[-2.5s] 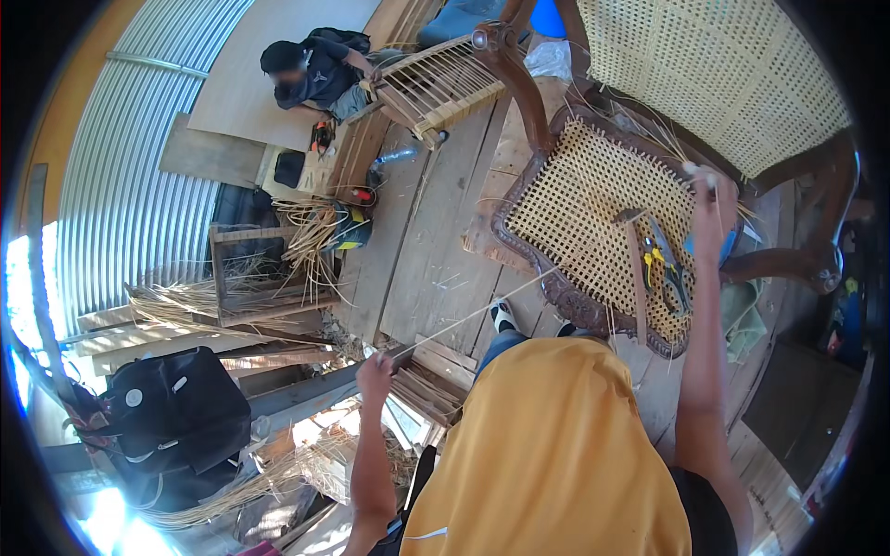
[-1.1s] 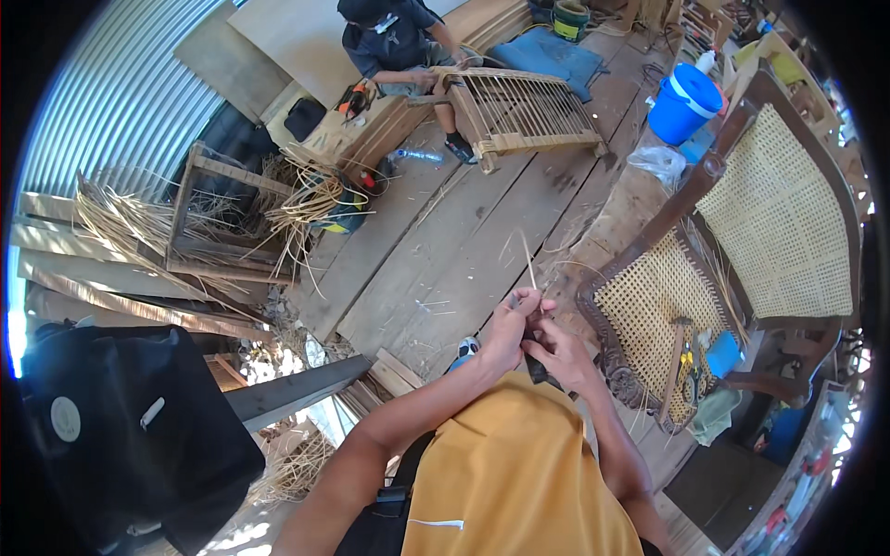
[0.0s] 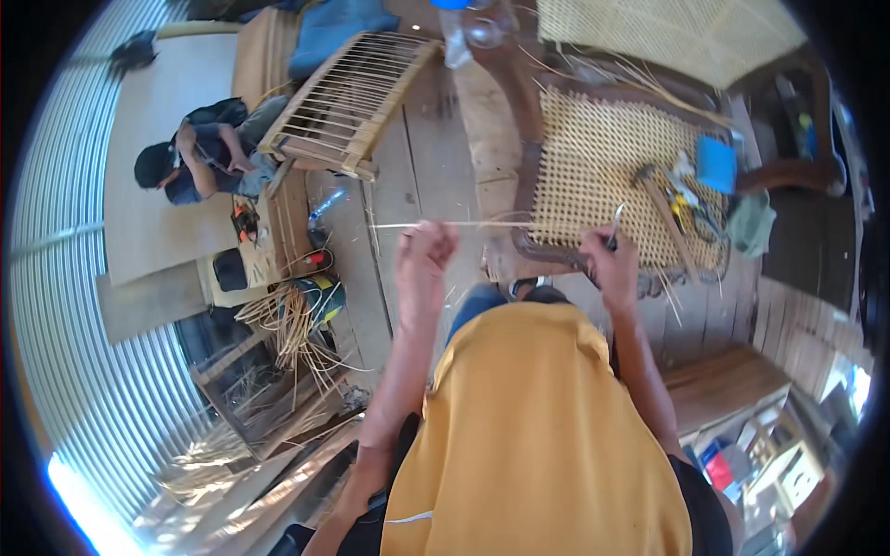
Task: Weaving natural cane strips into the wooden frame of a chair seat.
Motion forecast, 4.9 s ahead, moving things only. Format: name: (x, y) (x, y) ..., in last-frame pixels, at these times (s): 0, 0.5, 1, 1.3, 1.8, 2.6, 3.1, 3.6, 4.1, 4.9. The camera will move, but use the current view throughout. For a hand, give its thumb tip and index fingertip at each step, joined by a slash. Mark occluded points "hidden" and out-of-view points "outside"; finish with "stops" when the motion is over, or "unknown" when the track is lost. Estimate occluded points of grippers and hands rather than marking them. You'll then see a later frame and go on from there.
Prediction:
thin cane strip: (466, 224) (456, 181) (493, 181) (526, 106) (545, 121) (542, 128) (544, 128) (544, 130) (543, 129) hidden
small dark-handled knife: (613, 234) (571, 253) (514, 198) (545, 195) (552, 152) (561, 153) (560, 151) (559, 146) (543, 162) (565, 163)
left hand: (430, 231)/(430, 230) (424, 177)/(419, 171) (480, 182)/(478, 184) (524, 96)/(518, 94) (548, 116)/(544, 113) (541, 121)/(539, 119) (542, 122)/(540, 118) (541, 124)/(541, 120) (544, 122)/(545, 120) (540, 115)/(545, 116)
right hand: (586, 233)/(586, 238) (558, 243)/(558, 246) (499, 186)/(503, 197) (545, 199)/(543, 207) (558, 160)/(560, 166) (561, 152)/(566, 160) (559, 151)/(567, 159) (563, 150)/(567, 157) (551, 154)/(548, 164) (567, 165)/(568, 173)

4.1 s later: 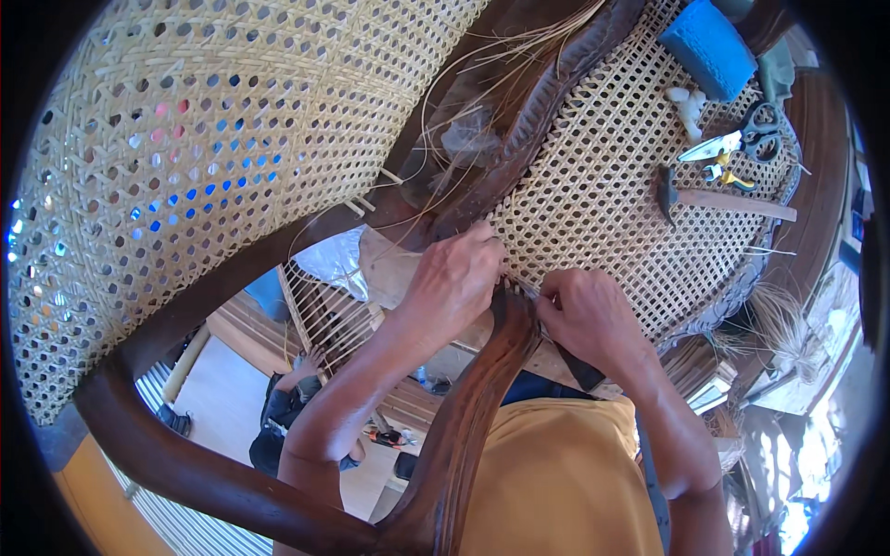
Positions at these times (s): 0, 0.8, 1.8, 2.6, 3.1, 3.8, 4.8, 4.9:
thin cane strip: (506, 275) hidden (494, 271) (471, 272) (551, 256) (515, 264) (534, 261) (532, 261)
small dark-handled knife: (549, 313) (564, 269) (527, 242) (564, 247) (583, 273) (534, 269) (554, 273) (553, 275)
left hand: (496, 265)/(494, 259) (484, 263)/(489, 257) (493, 277)/(484, 272) (460, 271)/(454, 259) (538, 264)/(528, 250) (502, 259)/(495, 252) (531, 261)/(520, 251) (526, 258)/(515, 250)
right hand: (546, 297)/(553, 301) (570, 275)/(578, 270) (532, 268)/(540, 261) (553, 267)/(566, 261) (585, 286)/(600, 285) (544, 273)/(554, 272) (568, 283)/(578, 280) (569, 284)/(578, 282)

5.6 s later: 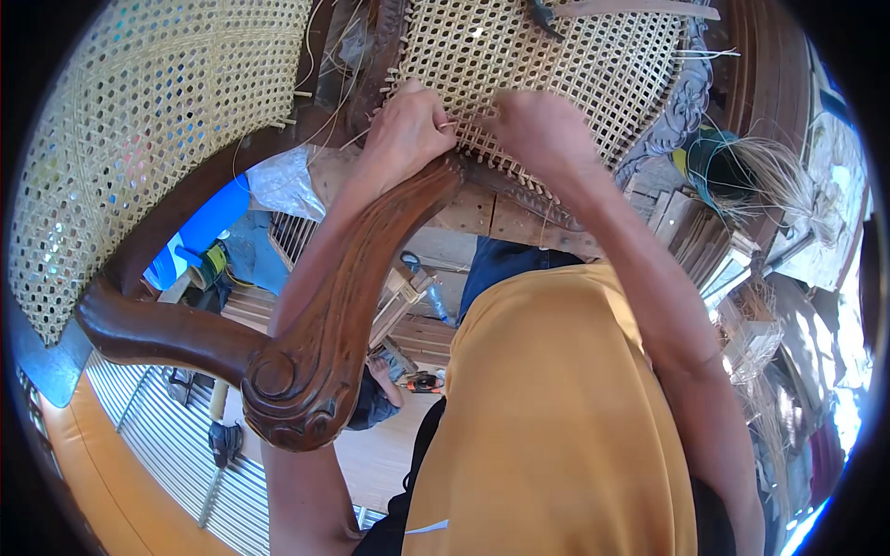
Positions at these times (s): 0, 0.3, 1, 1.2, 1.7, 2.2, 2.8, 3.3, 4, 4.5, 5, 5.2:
thin cane strip: (453, 124) (500, 115) (470, 116) (469, 120) (418, 146) (410, 151) (573, 114) (519, 102) (403, 155) (529, 113) (424, 136) (428, 133)
small dark-handled knife: (488, 122) (487, 123) (486, 125) (489, 121) (498, 111) (577, 94) hidden hidden (578, 110) (508, 113) (434, 123) (439, 111)
left hand: (451, 127)/(438, 119) (490, 120)/(480, 111) (462, 115)/(448, 114) (471, 120)/(456, 113) (378, 155)/(372, 161) (385, 166)/(377, 166) (419, 147)/(412, 138) (336, 176)/(329, 181) (370, 175)/(379, 168) (404, 159)/(415, 163) (391, 163)/(406, 157) (411, 142)/(421, 140)
right hand: (498, 115)/(521, 112) (519, 116)/(539, 117) (492, 116)/(505, 120) (493, 116)/(517, 118) (503, 119)/(509, 105) (580, 99)/(590, 94) (763, 90)/(765, 89) (744, 72)/(742, 61) (563, 109)/(568, 102) (700, 94)/(708, 93) (429, 143)/(425, 138) (431, 128)/(440, 125)

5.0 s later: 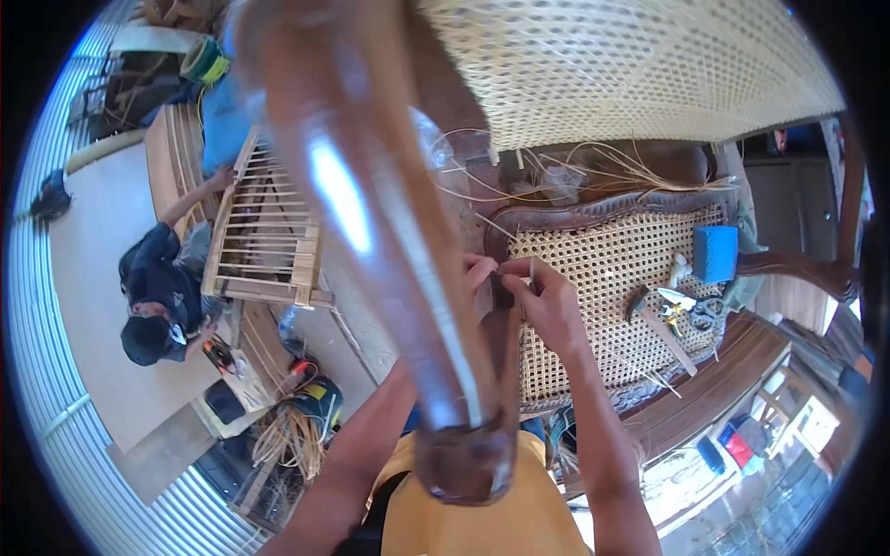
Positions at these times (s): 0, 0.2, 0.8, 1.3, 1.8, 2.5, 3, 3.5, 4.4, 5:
thin cane strip: (517, 274) (519, 274) (525, 274) (529, 273) (546, 294) (567, 321) (565, 324) (567, 335) (567, 336) (574, 333)
small dark-handled knife: (531, 275) (541, 273) (569, 269) (555, 258) (578, 319) (595, 338) (612, 342) (620, 353) (628, 353) (635, 351)
left hand: (484, 260)/(487, 264) (506, 264)/(506, 267) (477, 287)/(489, 280) (517, 278)/(520, 270) (503, 271)/(505, 264) (493, 274)/(496, 266) (498, 275)/(497, 266) (498, 281)/(498, 272) (499, 283)/(492, 281) (465, 295)/(463, 271)
right hand: (515, 281)/(512, 272) (527, 276)/(527, 277) (550, 279)/(562, 280) (538, 272)/(553, 273) (560, 314)/(573, 315) (580, 336)/(588, 338) (584, 345)/(597, 354) (589, 355)/(602, 366) (596, 360)/(616, 367) (610, 339)/(608, 354)

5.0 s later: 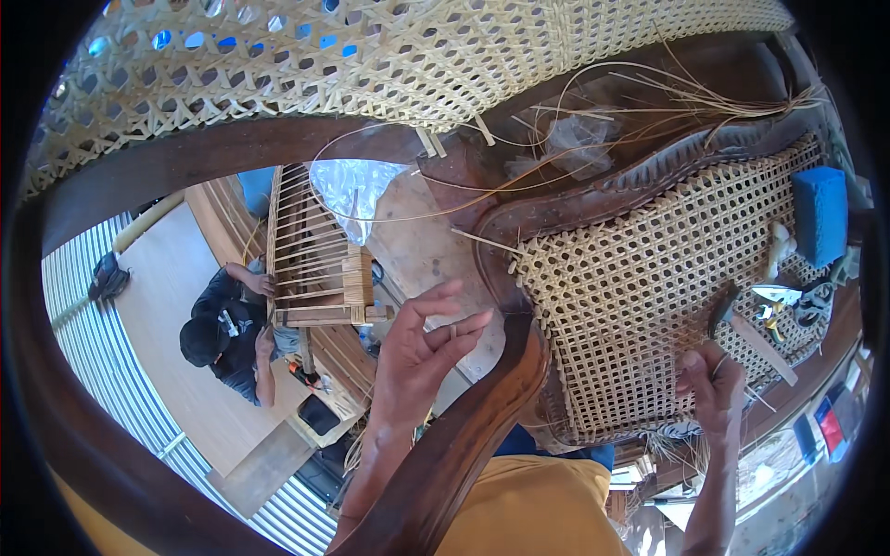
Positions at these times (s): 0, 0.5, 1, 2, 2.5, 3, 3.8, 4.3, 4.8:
thin cane strip: (640, 345) hidden hidden hidden hidden hidden hidden hidden (679, 361)
small dark-handled knife: (718, 367) (723, 371) (729, 376) (796, 365) (760, 364) (620, 364) (732, 320) (627, 323) (674, 412)
wooden-handled hammer: (752, 338) (752, 338) (752, 338) (752, 338) (741, 328) (582, 329) (718, 284) (741, 333) (741, 333)
left hand: (468, 337)/(462, 304) (509, 316)/(508, 302) (505, 308)/(514, 296) (491, 287)/(490, 281) (521, 278)/(516, 273) (525, 278)/(510, 250) (466, 367)/(461, 358) (462, 406)/(460, 397) (509, 273)/(519, 255)
right hand: (686, 352)/(684, 369) (731, 341)/(726, 344) (715, 351)/(709, 354) (787, 340)/(795, 325) (753, 342)/(757, 329) (602, 341)/(594, 307) (716, 304)/(730, 269) (625, 327)/(640, 326) (704, 395)/(713, 391)

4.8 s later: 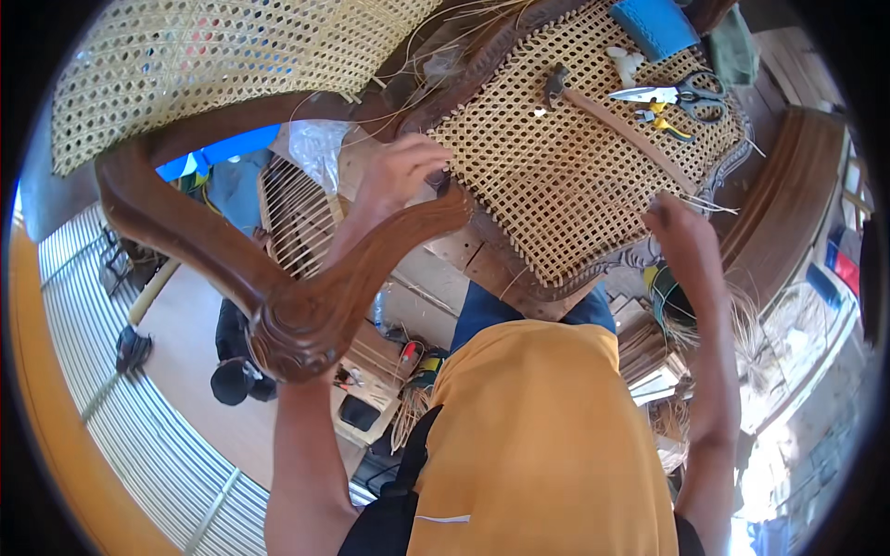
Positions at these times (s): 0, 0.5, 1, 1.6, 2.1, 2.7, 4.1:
thin cane strip: (612, 195) (620, 219) (607, 241) (604, 236) (595, 243) (496, 178) (402, 153)
small dark-handled knife: (615, 227) (691, 299) (759, 390) (750, 405) (749, 432) hidden (561, 211)
left hand: (435, 160)/(439, 147) (445, 138)/(456, 138) (456, 158)/(462, 154) (460, 161)/(465, 159) (409, 140)/(417, 131) (386, 123)/(401, 148) (535, 147)/(527, 145)
right hand: (650, 216)/(661, 214) (721, 296)/(724, 294) (730, 347)/(731, 348) (731, 357)/(729, 358) (734, 385)/(731, 391) (695, 315)/(695, 312) (568, 218)/(574, 223)

